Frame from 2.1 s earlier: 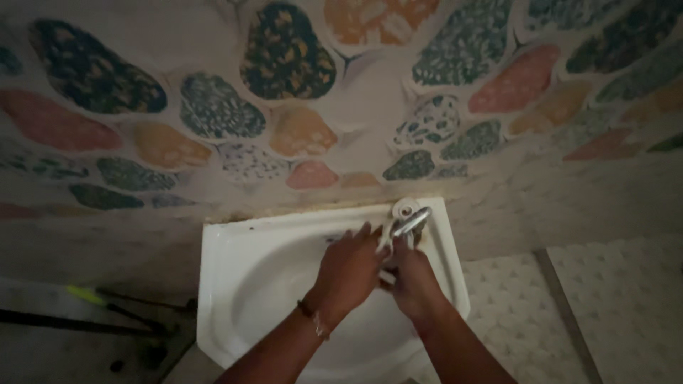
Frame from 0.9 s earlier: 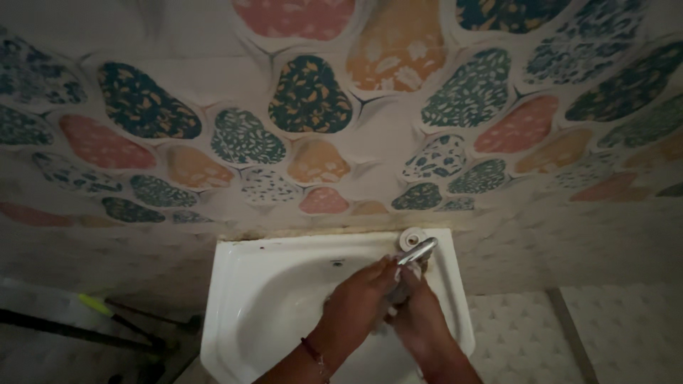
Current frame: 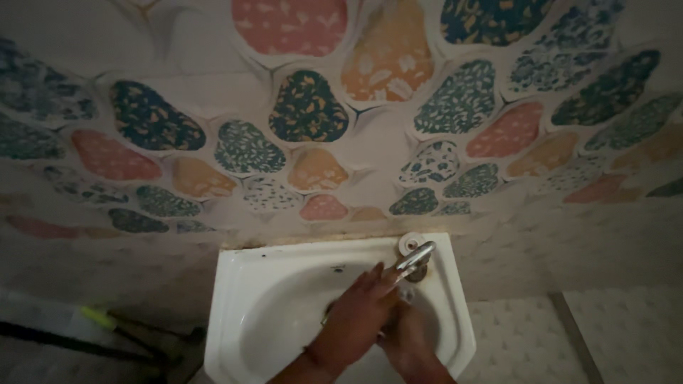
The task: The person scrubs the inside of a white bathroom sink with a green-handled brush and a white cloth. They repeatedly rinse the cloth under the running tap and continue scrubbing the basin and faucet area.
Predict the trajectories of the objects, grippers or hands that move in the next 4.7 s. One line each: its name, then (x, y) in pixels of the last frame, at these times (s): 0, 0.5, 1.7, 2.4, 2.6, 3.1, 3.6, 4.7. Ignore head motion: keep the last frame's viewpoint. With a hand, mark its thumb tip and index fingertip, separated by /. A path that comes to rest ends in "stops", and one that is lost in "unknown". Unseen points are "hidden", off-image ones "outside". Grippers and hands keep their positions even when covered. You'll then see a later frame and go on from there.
white cloth: (408, 290) (418, 292) (396, 291) (390, 296) (393, 286) (393, 293) stops
left hand: (389, 305)/(396, 293) (393, 287)/(389, 277) (382, 286)/(385, 280) (381, 283)/(383, 280) (382, 285)/(386, 278) (382, 281)/(386, 270) (383, 282)/(386, 272) (382, 284)/(385, 276)
right hand: (399, 294)/(383, 288) (424, 292)/(432, 279) (408, 311)/(395, 279) (409, 320)/(388, 278) (408, 302)/(393, 263) (410, 306)/(397, 268) (407, 294)/(398, 261) (409, 305)/(400, 276)

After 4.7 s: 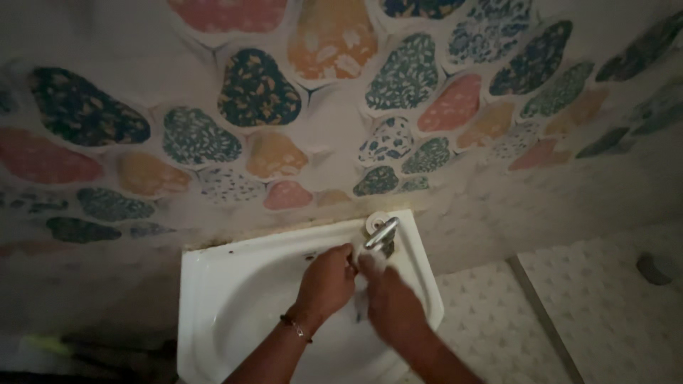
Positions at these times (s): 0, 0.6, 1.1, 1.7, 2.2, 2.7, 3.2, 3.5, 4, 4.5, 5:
white cloth: (367, 273) (369, 282) (383, 287) (376, 268) (382, 262) (379, 269) (375, 264) (379, 264) (376, 257) (384, 259) (383, 262)
left hand: (352, 265)/(354, 258) (356, 265)/(354, 260) (364, 265)/(356, 257) (373, 248)/(368, 250) stops
right hand: (380, 283)/(369, 256) (387, 285)/(375, 249) (401, 298)/(409, 261) (382, 267)/(390, 242) (388, 271)/(402, 239) (385, 256)/(393, 225) (381, 253)/(380, 226) (381, 256)/(390, 225) (377, 259)/(390, 225) (377, 280)/(395, 246) (395, 261)/(398, 228)

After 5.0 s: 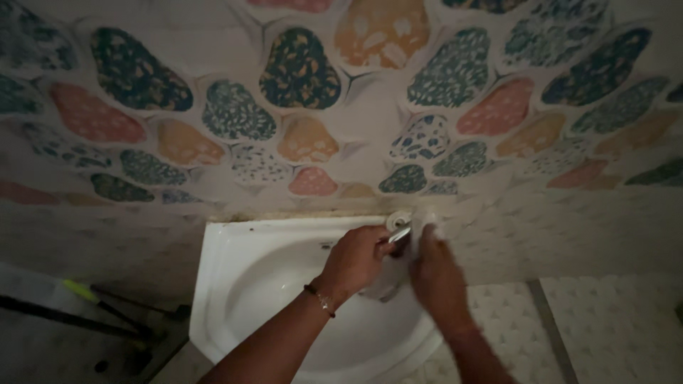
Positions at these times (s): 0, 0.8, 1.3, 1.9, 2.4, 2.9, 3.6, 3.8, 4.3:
white cloth: (400, 265) (419, 247) (415, 254) (418, 262) (407, 264) (405, 277) (401, 271) (408, 278) (413, 280)
right hand: (413, 265)/(420, 233) (379, 275)/(399, 257) (378, 284)/(392, 280) (417, 282)/(433, 285) (426, 295)/(413, 252) (425, 295)/(414, 253) (420, 285)/(411, 247) (420, 308)/(414, 264) (425, 308)/(419, 273)

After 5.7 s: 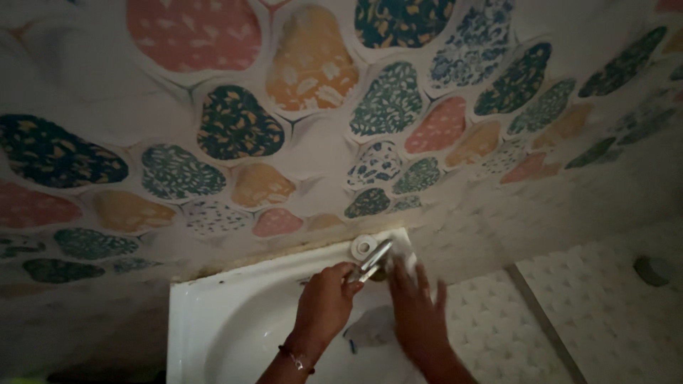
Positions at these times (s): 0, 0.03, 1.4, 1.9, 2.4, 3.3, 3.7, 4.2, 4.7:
white cloth: (382, 311) (384, 310) (391, 308) (393, 313) (395, 319) (389, 309) (383, 318) (383, 322) (382, 329)
right hand: (408, 314)/(395, 278) (411, 319)/(398, 283) (415, 321)/(400, 275) (420, 337)/(401, 292) (425, 335)/(405, 296) (417, 317)/(401, 284) (412, 309)/(392, 266) (408, 305)/(393, 265) (415, 309)/(395, 270)

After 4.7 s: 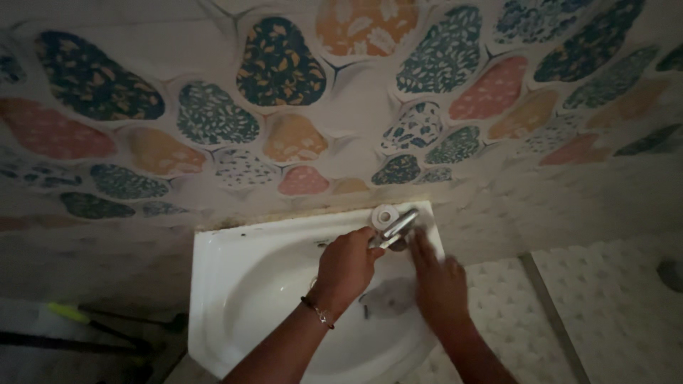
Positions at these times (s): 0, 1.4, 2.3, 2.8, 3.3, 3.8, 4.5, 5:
white cloth: (395, 290) (379, 248) (374, 262) (372, 264) (382, 257) (377, 267) (383, 264) (385, 262)
left hand: (382, 251)/(375, 239) (364, 257)/(362, 233) (378, 242)/(385, 228) (381, 237)/(370, 247) (379, 238)/(378, 242) (374, 241)/(378, 237) (374, 243)/(381, 235) (379, 238)/(383, 238)
right hand: (429, 275)/(413, 235) (405, 252)/(407, 246) (390, 246)/(385, 245) (401, 238)/(395, 242) (391, 245)/(395, 243) (390, 250)/(390, 256) stops

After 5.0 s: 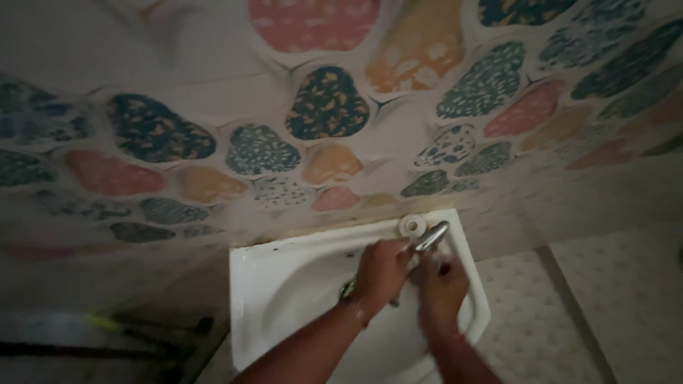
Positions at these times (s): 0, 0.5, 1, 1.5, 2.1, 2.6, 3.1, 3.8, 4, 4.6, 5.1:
white cloth: (416, 269) (414, 260) (403, 271) (405, 295) (405, 296) (410, 297) (408, 297) (410, 286) (426, 287) (407, 295) (402, 294)
left hand: (410, 246)/(413, 245) (409, 246)/(408, 251) (391, 265)/(394, 255) (401, 269)/(403, 253) (404, 270)/(401, 259) (392, 280)/(389, 276) (398, 290)/(401, 270) (415, 261)/(408, 258) (417, 279)/(408, 270) (410, 266)/(406, 257) (407, 264)/(403, 260)
right hand: (424, 254)/(422, 263) (424, 249)/(420, 257) (424, 269)/(424, 272) (422, 282)/(416, 255) (421, 285)/(417, 263) (431, 276)/(430, 273) (431, 292)/(425, 267) (446, 274)/(429, 258) (455, 280)/(445, 268) (432, 277)/(426, 257) (424, 289)/(416, 266)

